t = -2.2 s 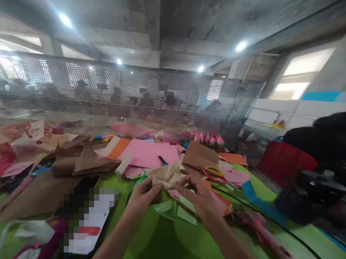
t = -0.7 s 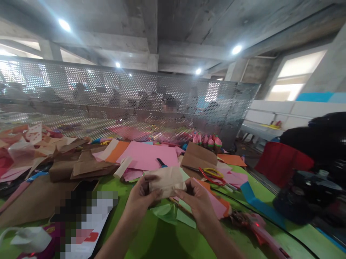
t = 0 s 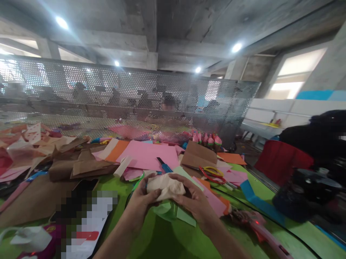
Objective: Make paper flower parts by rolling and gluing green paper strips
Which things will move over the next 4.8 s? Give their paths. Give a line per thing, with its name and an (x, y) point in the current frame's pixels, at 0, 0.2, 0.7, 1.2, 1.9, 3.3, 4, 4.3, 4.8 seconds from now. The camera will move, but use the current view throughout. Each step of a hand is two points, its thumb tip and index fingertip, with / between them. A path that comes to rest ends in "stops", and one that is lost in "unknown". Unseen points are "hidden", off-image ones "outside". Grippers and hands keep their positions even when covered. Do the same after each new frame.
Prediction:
beige tissue paper: (165, 187) (163, 184) (166, 186) (170, 190) (174, 186) (190, 185) (183, 196) (178, 197) (175, 194)
brown paper cone: hidden hidden hidden hidden hidden (153, 198) (162, 191) (162, 194) (162, 197)
left hand: (162, 188)/(155, 175) (162, 188)/(152, 172) (168, 193)/(167, 186) (166, 193)/(165, 185) (164, 193)/(169, 189) (152, 205)/(152, 193) (164, 198)/(162, 185) (164, 200)/(165, 189) (166, 203)/(168, 195)
right hand: (174, 195)/(170, 176) (171, 197)/(170, 189) (175, 185)/(177, 191) (177, 185)/(181, 187) (181, 182)/(181, 171) (180, 183)/(181, 183) (177, 194)/(174, 193) (178, 198)/(170, 194) (174, 197)/(167, 190)

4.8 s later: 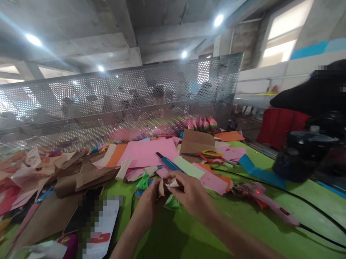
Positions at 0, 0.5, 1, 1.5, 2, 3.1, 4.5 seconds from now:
left hand: (167, 194)/(168, 186) (170, 192)/(169, 188) (167, 194)/(166, 180) (165, 189)/(162, 181) unknown
right hand: (173, 187)/(165, 182) (172, 186)/(169, 187) (169, 194)/(161, 186) (168, 198)/(159, 188) (167, 198)/(163, 193) (166, 200)/(162, 194) (169, 198)/(163, 194)

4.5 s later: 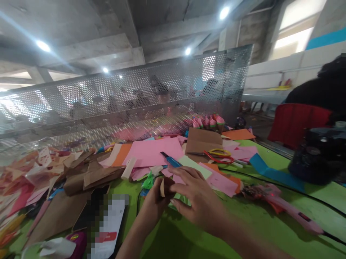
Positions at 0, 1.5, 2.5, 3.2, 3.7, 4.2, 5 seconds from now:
brown paper cone: (165, 188) (165, 187) (132, 171) (152, 179) (158, 183) (162, 186) (159, 185)
small beige tissue scrap: hidden hidden (156, 170) (165, 177) (172, 178) (162, 186) (155, 186)
left hand: (174, 195)/(172, 187) (176, 193)/(172, 183) (140, 166)/(141, 166) (164, 180)/(162, 182) (170, 185)/(165, 183) (170, 191)/(168, 184) (169, 190)/(166, 184)
right hand: (175, 199)/(169, 195) (174, 202)/(164, 191) (154, 168)/(154, 163) (166, 175)/(167, 175) (170, 174)/(175, 175) (168, 188)/(157, 188) (164, 194)/(159, 192)

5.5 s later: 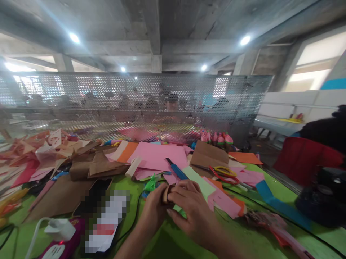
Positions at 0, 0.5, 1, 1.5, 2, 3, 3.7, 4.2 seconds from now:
right hand: (169, 210)/(166, 205) (171, 206)/(168, 203) (177, 201)/(169, 190) (174, 205)/(166, 192) (172, 209)/(166, 202) (171, 210)/(165, 202) (171, 211)/(167, 205) (172, 208)/(170, 203)

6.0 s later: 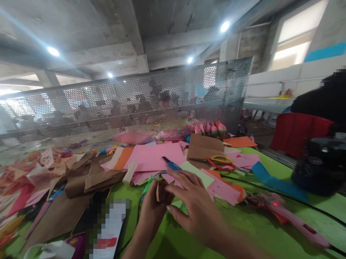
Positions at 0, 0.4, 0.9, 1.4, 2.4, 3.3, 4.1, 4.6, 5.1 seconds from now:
brown paper cone: hidden (159, 185) (154, 180) (156, 182) (178, 195) (170, 194) (170, 202) (168, 202) (167, 201)
fringed green paper strip: (177, 206) (177, 206) (177, 210) (178, 208) (175, 196) (167, 184) (170, 189) (167, 186) (168, 185)
right hand: (172, 205)/(163, 190) (179, 188)/(172, 178) (183, 219)/(179, 215) (189, 210)/(176, 206) (179, 188)/(174, 187) (176, 186)/(173, 181) (172, 201)/(171, 203) (175, 192)/(171, 198) (175, 195)/(171, 194)

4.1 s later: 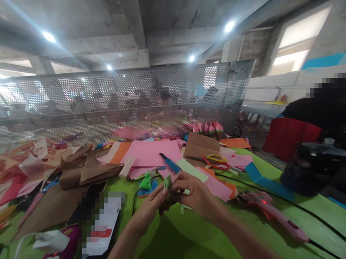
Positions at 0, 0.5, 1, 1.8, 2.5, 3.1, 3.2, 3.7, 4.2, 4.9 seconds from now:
brown paper cone: (167, 197) (164, 196) (163, 195) (166, 192) (167, 191) stops
left hand: (167, 187)/(172, 186) (165, 183)/(166, 180) (164, 183)/(166, 179) (166, 184)/(169, 176) (166, 184)/(169, 174) (166, 186)/(170, 174) (166, 185)/(170, 174) (163, 186)/(167, 173) (166, 189)/(171, 178) (167, 186)/(171, 181)
right hand: (168, 196)/(168, 198) (172, 188)/(168, 193) (172, 191)/(168, 189) (175, 188)/(171, 190) (173, 185)/(170, 189) (173, 185)/(170, 190) (173, 185)/(170, 190) (174, 186)/(172, 190) (175, 186)/(170, 189) (174, 191)/(170, 194)

